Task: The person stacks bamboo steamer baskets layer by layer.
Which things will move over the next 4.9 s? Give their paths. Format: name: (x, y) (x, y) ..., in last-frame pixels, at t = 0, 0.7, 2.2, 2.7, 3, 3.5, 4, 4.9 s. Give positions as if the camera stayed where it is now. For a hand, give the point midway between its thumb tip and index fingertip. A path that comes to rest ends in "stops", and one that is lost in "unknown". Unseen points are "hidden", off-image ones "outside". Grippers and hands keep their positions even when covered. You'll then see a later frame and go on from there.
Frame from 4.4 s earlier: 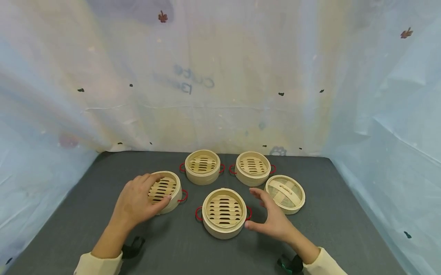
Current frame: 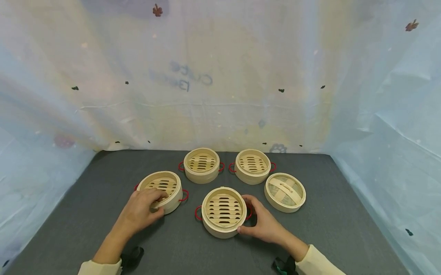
bamboo steamer basket with red handles: (161, 191) (164, 189) (184, 189) (199, 191) (207, 191) (218, 195) (223, 199) (225, 202)
left hand: (161, 203) (166, 202) (189, 205) (205, 208) (213, 209) (224, 214) (230, 219) (232, 224)

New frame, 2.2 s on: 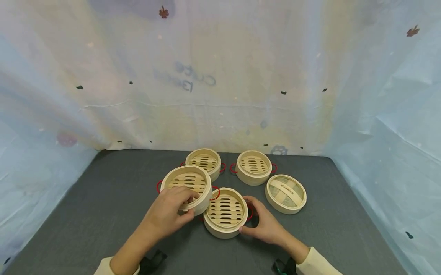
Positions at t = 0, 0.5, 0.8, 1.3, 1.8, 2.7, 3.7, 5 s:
bamboo steamer basket with red handles: (187, 189) (202, 191) (210, 191) (220, 195) (225, 199) (227, 203) stops
left hand: (192, 205) (207, 208) (215, 208) (226, 214) (232, 219) (234, 224) (236, 223) (225, 205)

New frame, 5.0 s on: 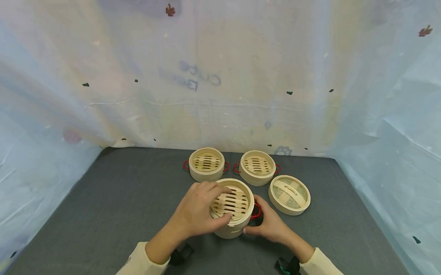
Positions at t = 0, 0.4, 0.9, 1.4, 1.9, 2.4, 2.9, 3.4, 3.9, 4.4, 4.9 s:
left hand: (228, 205) (213, 188) (200, 179) (198, 174) (197, 176) (200, 178) (202, 177) (205, 171) (206, 171) (208, 172) (208, 174)
right hand: (242, 212) (242, 212) (242, 212) (242, 210) (244, 204) stops

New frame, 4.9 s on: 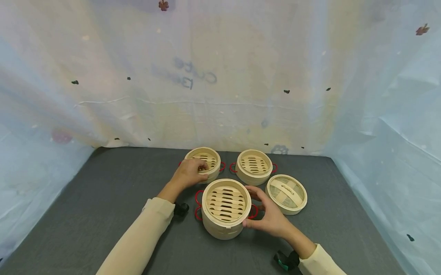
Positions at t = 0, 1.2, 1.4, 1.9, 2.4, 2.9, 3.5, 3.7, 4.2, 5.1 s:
bamboo steamer basket with red handles: (203, 164) (199, 164) (199, 163) (196, 161) (197, 161) (198, 158) (205, 157) (206, 159) (213, 167) (222, 178)
left hand: (205, 174) (202, 173) (203, 173) (199, 171) (200, 170) (200, 167) (208, 171) (209, 174) (216, 184) (224, 198)

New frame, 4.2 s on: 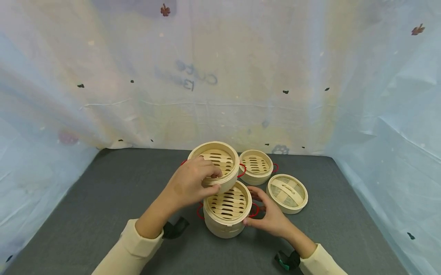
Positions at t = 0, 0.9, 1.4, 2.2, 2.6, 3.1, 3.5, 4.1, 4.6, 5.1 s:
bamboo steamer basket with red handles: (214, 166) (222, 176) (227, 184) (230, 189) stops
left hand: (217, 182) (225, 195) (230, 203) (232, 211) (233, 210) (234, 211) stops

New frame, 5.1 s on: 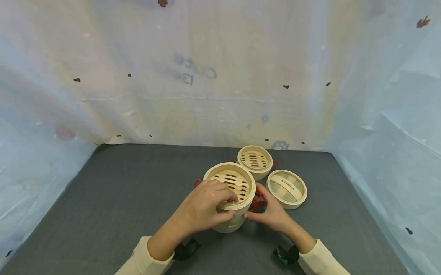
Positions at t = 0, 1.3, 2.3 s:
left hand: (232, 210) (214, 189) (213, 188)
right hand: (242, 198) (252, 194) (263, 174)

